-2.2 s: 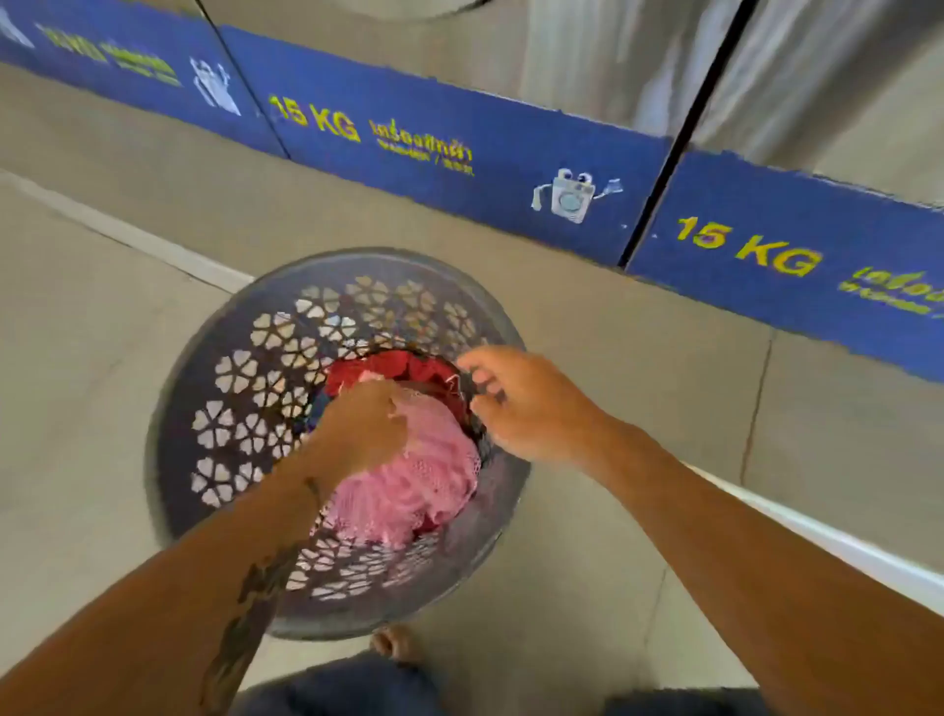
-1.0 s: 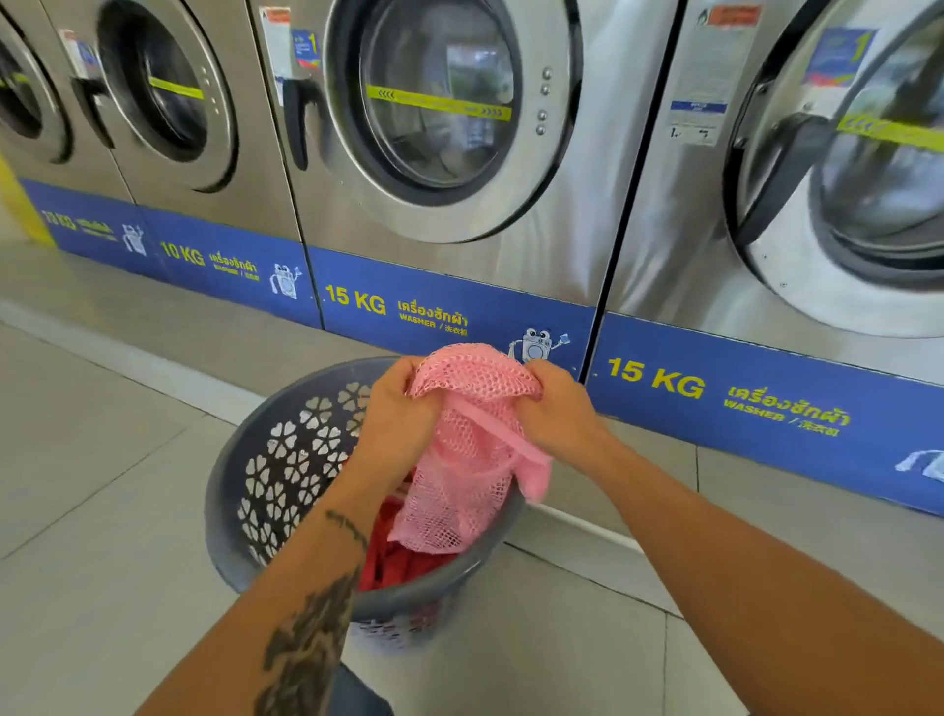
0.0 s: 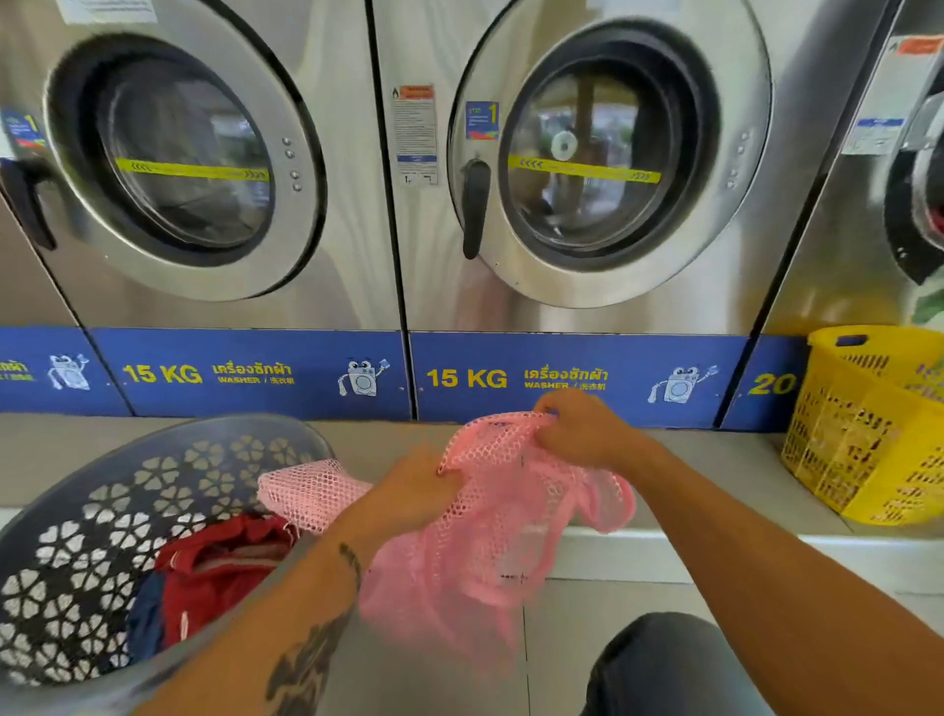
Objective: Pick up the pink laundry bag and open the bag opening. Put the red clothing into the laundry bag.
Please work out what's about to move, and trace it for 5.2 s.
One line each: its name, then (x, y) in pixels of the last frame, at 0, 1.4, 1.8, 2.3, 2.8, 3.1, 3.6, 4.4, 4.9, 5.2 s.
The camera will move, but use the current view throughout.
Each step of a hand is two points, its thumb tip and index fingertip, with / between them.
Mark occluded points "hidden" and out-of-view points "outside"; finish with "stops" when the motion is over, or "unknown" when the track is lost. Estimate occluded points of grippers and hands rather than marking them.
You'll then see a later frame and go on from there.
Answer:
pink mesh laundry bag: (479, 524) (366, 631) (364, 617) (360, 598) (379, 568) (355, 547) (353, 538) (365, 544) (403, 533) (407, 540)
red garment with drawstring: (218, 573) (218, 573) (218, 573) (218, 573) (218, 573) (218, 573) (240, 610) (239, 525) (292, 455) (312, 475)
left hand: (461, 469)/(458, 492) (340, 509)/(348, 492) (341, 473)/(319, 480) (323, 471)/(312, 471) (281, 469)/(284, 464) (216, 519)/(226, 518) (224, 615)/(209, 549) (219, 486)/(242, 459) (275, 454)/(299, 423) (339, 521)/(345, 448)
right hand: (543, 433)/(536, 433) (388, 500)/(376, 467) (388, 463)/(377, 472) (379, 482)/(334, 483) (361, 431)/(327, 421) (329, 438)/(292, 419) (329, 457)/(295, 431) (370, 446)/(336, 406) (409, 438)/(379, 391) (414, 439)/(388, 390)

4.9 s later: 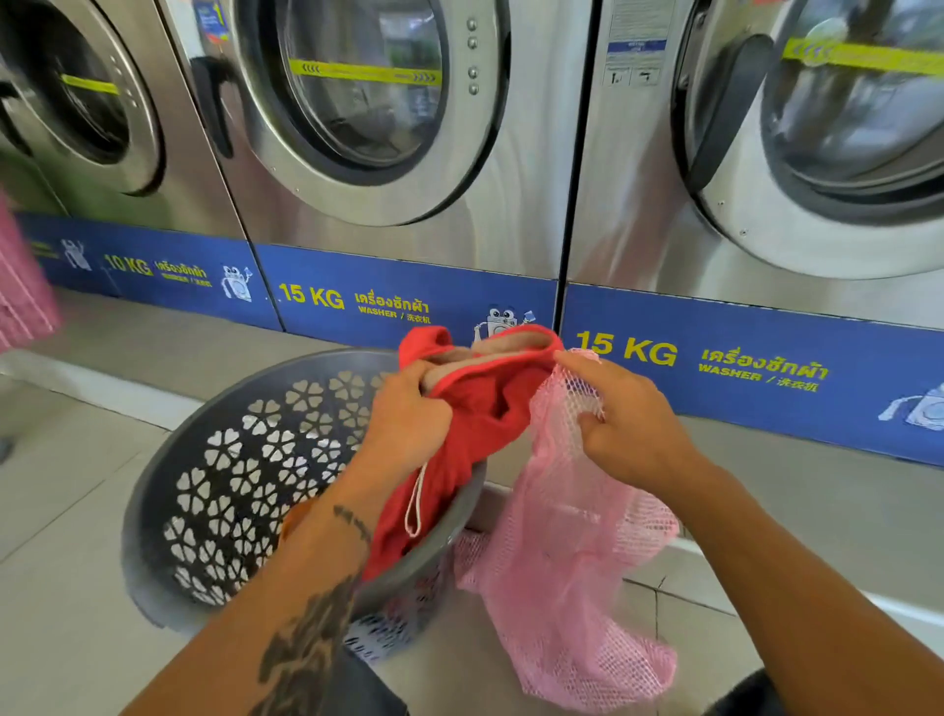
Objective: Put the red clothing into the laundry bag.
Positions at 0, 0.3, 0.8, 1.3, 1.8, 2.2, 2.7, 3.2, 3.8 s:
pink mesh laundry bag: (572, 539) (576, 547) (578, 559) (597, 561) (594, 582) (612, 597) (711, 540) (715, 512) (646, 655)
red garment with drawstring: (460, 421) (474, 445) (485, 455) (501, 473) (512, 481) (567, 477) (538, 496) (520, 491) (560, 515)
left hand: (432, 409)/(460, 378) (491, 500)/(506, 415) (484, 481)/(488, 424) (501, 520)/(537, 467) (506, 503)/(461, 427) (529, 454)/(540, 429) (644, 492)/(651, 481) (685, 535)/(685, 521) (549, 489)/(567, 459)
right hand: (590, 420)/(560, 354) (596, 423)/(569, 355) (586, 428)/(558, 363) (603, 423)/(574, 357) (602, 427)/(577, 362) (620, 411)/(594, 343) (646, 417)/(618, 346) (681, 405)/(648, 345) (596, 457)/(550, 399)

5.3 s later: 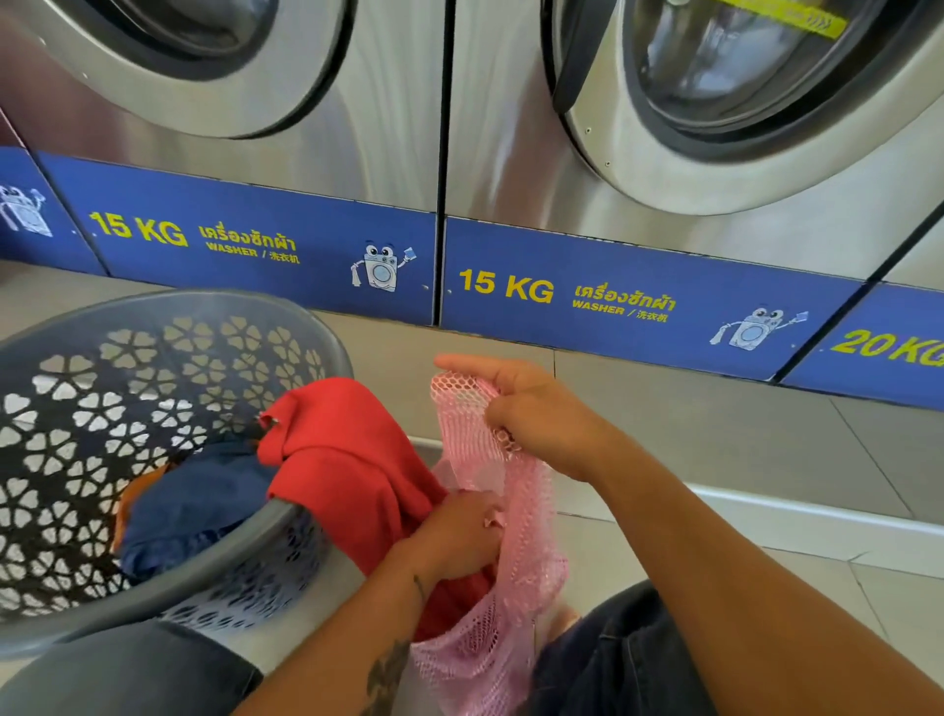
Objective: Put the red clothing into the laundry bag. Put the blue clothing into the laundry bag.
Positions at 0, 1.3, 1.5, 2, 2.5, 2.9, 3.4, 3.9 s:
pink mesh laundry bag: (516, 561) (487, 549) (506, 533) (491, 545) (498, 526) (486, 521) (466, 534) (382, 478)
red garment with drawstring: (369, 487) (454, 517) (467, 540) (450, 545) (469, 533) (486, 514) (423, 557) (341, 496)
left hand: (497, 527)/(495, 536) (472, 448)/(487, 434) (493, 503)/(519, 471) (417, 561)/(439, 556) (442, 562)/(455, 562) (476, 547)/(500, 496) (419, 465)/(443, 464) (267, 395)/(292, 392)
right hand: (497, 418)/(437, 362) (466, 390)/(423, 311) (504, 390)/(461, 320) (501, 409)/(453, 345) (500, 408)/(447, 351) (511, 399)/(464, 322) (498, 364)/(430, 288) (414, 288)/(334, 200)

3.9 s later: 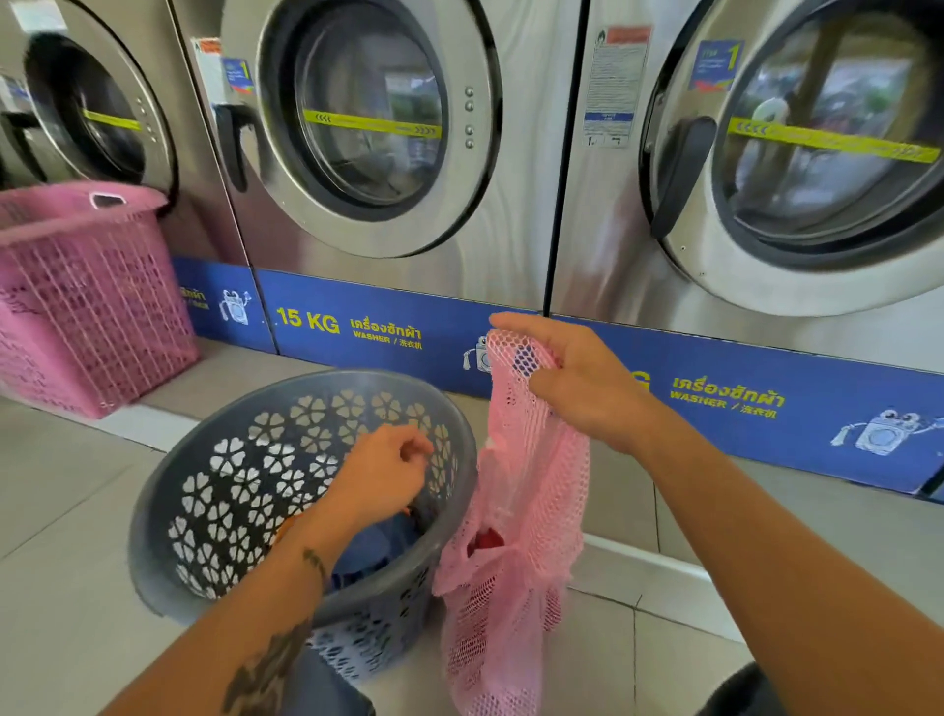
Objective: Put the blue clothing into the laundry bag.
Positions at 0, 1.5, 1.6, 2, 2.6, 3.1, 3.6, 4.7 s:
pink mesh laundry bag: (516, 531) (486, 482) (492, 485) (495, 500) (497, 502) (503, 527) (555, 557) (564, 600)
red garment with drawstring: (484, 542) (441, 521) (445, 521) (453, 531) (458, 543) (461, 554) (504, 569) hidden
blue garment: (372, 549) hidden (378, 555) (383, 548) (397, 564) (402, 515) (488, 455) (499, 477)
right hand: (547, 381)/(494, 317) (514, 420)/(463, 365) (517, 422)/(468, 370) (518, 414)/(477, 366) (513, 413)/(473, 370) (517, 418)/(477, 366) (614, 420)/(573, 354) (643, 425)/(596, 358)

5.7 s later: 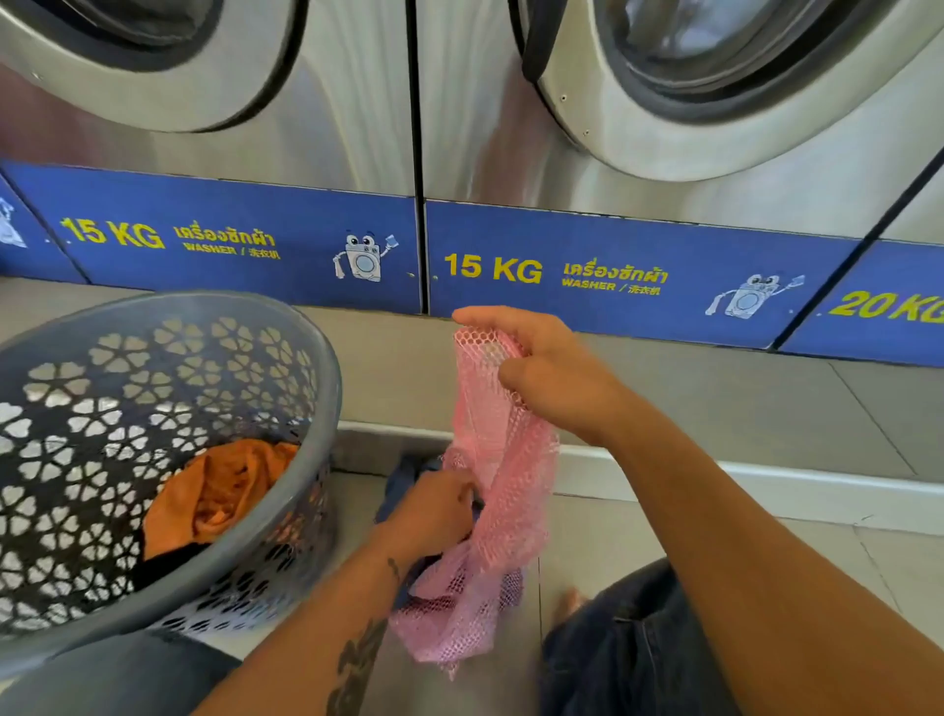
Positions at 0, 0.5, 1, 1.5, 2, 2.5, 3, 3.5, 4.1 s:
pink mesh laundry bag: (494, 509) (492, 497) (471, 461) (509, 505) (528, 496) (508, 485) (500, 515) (506, 517) (505, 499)
blue garment: (413, 502) (419, 526) (425, 530) (461, 524) (469, 557) (464, 563) (521, 467) (502, 484) (490, 497)
left hand: (464, 500)/(469, 516) (394, 538)/(396, 487) (417, 541)/(409, 501) (446, 482)/(453, 476) (471, 500)/(492, 503) (448, 559)/(442, 551) (512, 459)/(534, 440) (496, 462)/(498, 447) (479, 520)/(481, 507)
right hand: (516, 374)/(454, 317) (529, 375)/(463, 324) (529, 369)/(463, 329) (511, 374)/(449, 322) (541, 374)/(482, 322) (513, 366)/(458, 314) (527, 359)/(471, 302) (533, 371)/(475, 329) (528, 381)/(468, 340)

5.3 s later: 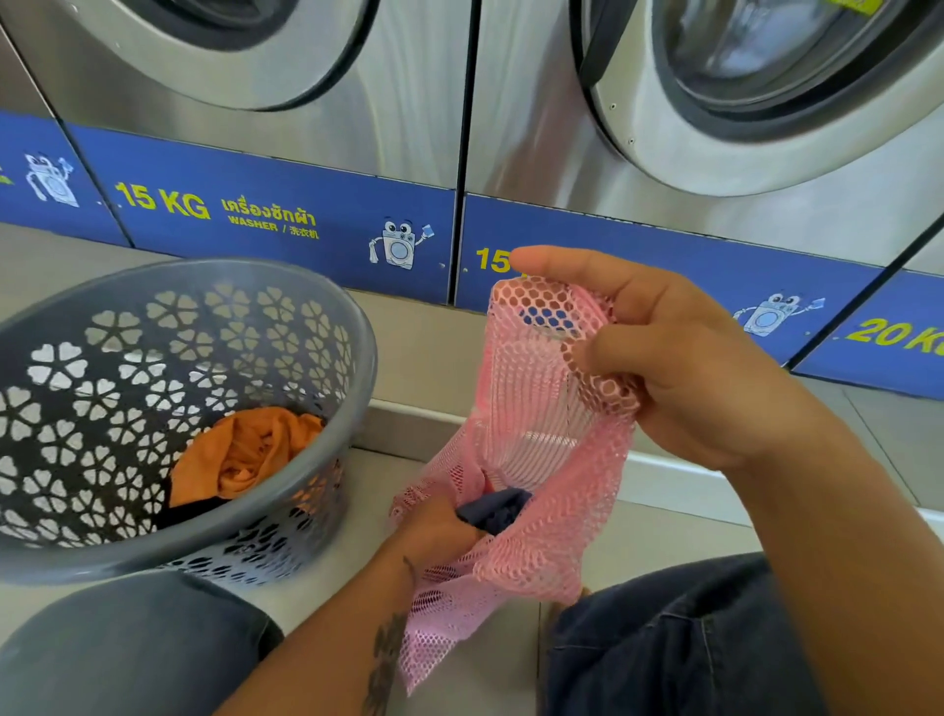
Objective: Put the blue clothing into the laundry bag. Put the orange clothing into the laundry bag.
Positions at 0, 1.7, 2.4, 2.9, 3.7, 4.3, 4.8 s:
pink mesh laundry bag: (516, 487) (484, 442) (371, 394) (349, 396) (383, 402) (404, 402) (438, 468)
blue garment: (494, 512) (474, 462) (344, 422) (320, 428) (353, 418) (373, 415) (414, 458)
orange garment: (243, 453) (243, 453) (243, 453) (272, 448) (295, 460) (296, 455) (305, 334)
left hand: (499, 528)/(479, 518) (366, 357)/(387, 361) (219, 423)/(218, 410) (242, 460)/(232, 435) (299, 484)/(305, 412) (300, 443)/(312, 429) (311, 321)/(293, 306)
right hand: (578, 369)/(512, 277) (494, 214)/(423, 126) (345, 292)/(280, 226) (337, 330)/(266, 286) (394, 333)/(333, 296) (427, 324)/(374, 277) (489, 330)/(435, 259)

